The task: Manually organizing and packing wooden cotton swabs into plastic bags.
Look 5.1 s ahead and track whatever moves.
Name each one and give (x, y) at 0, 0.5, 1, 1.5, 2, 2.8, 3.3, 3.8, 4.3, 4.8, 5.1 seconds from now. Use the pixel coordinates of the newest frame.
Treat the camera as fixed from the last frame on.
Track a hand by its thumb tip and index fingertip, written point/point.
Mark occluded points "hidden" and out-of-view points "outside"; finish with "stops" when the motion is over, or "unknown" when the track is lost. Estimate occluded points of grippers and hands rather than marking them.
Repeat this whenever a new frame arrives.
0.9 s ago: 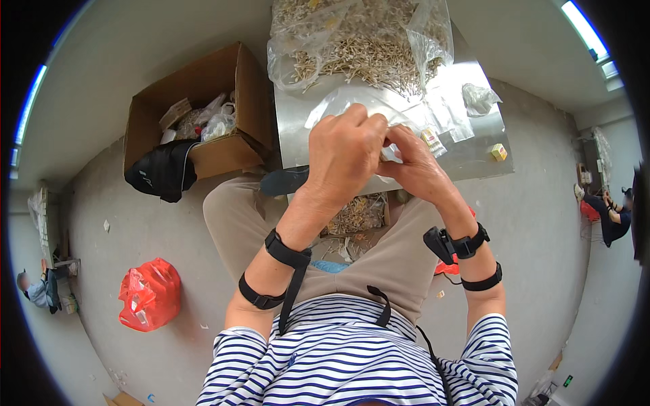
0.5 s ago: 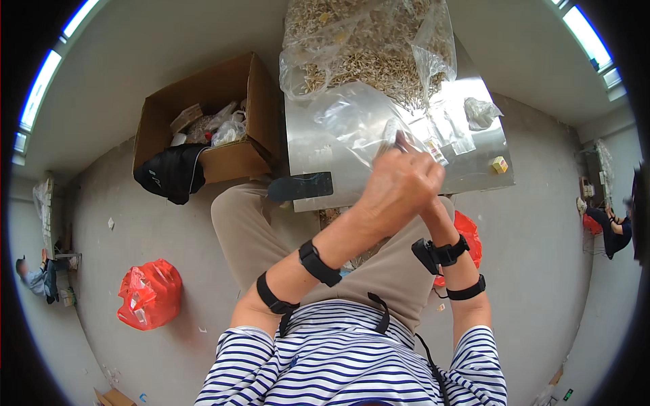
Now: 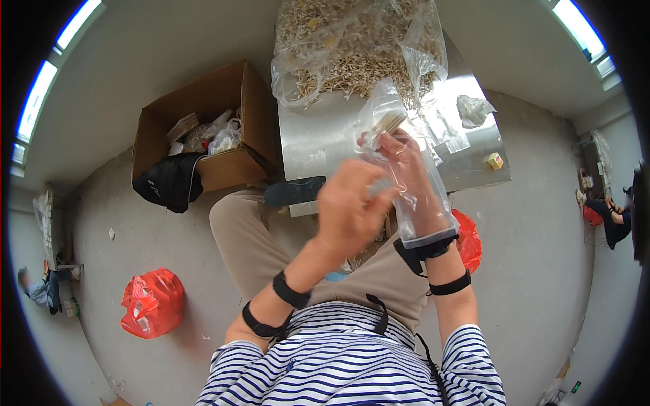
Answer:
large clear zip bag: (404, 162) (391, 179) (392, 198) (381, 190) (380, 189) (371, 177) (364, 182) (365, 185) (355, 174) (367, 171) (355, 163)
small packet of cotton swabs: (387, 124) (369, 134) (360, 176) (353, 178) hidden hidden hidden hidden (332, 166) hidden hidden
left hand: (397, 200)/(388, 181) (385, 218)/(384, 220) (367, 231)/(368, 222) (334, 167)/(336, 166) (346, 175)/(337, 176) (367, 179)/(365, 179) (323, 178)/(321, 169) (319, 180)/(319, 175) (317, 166)/(317, 154) (361, 189)/(376, 176) (345, 172)/(356, 173)
right hand: (382, 135)/(377, 130) (373, 138)/(366, 139) (352, 175)/(364, 181) (352, 181)/(361, 182) (363, 162)/(359, 169) (357, 185)/(355, 171) (342, 184)/(335, 162) (336, 185)/(327, 164) (365, 185)/(350, 168) (378, 195)/(385, 195) (372, 176)/(381, 167)

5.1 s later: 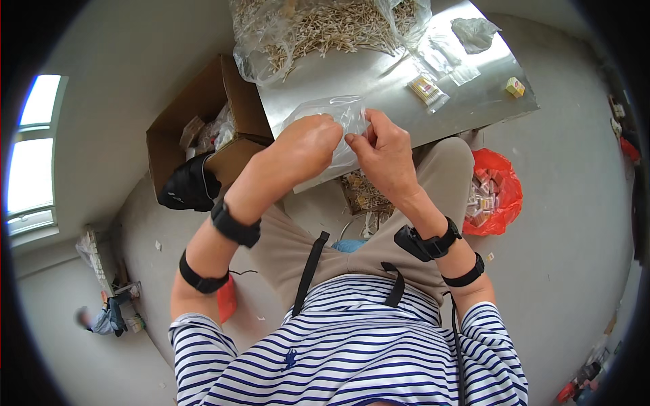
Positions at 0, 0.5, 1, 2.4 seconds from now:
large clear zip bag: (327, 127) (321, 135) (319, 124) (306, 136)
small swab packet with yellow label: (429, 92) (429, 92) (426, 90) (305, 92)
left hand: (324, 138)/(338, 136) (342, 136)/(346, 138) (307, 142)/(323, 135) (301, 109)/(312, 101)
right hand: (354, 134)/(364, 121) (356, 127)/(359, 110) (419, 105)/(435, 83) (364, 127)/(343, 91)

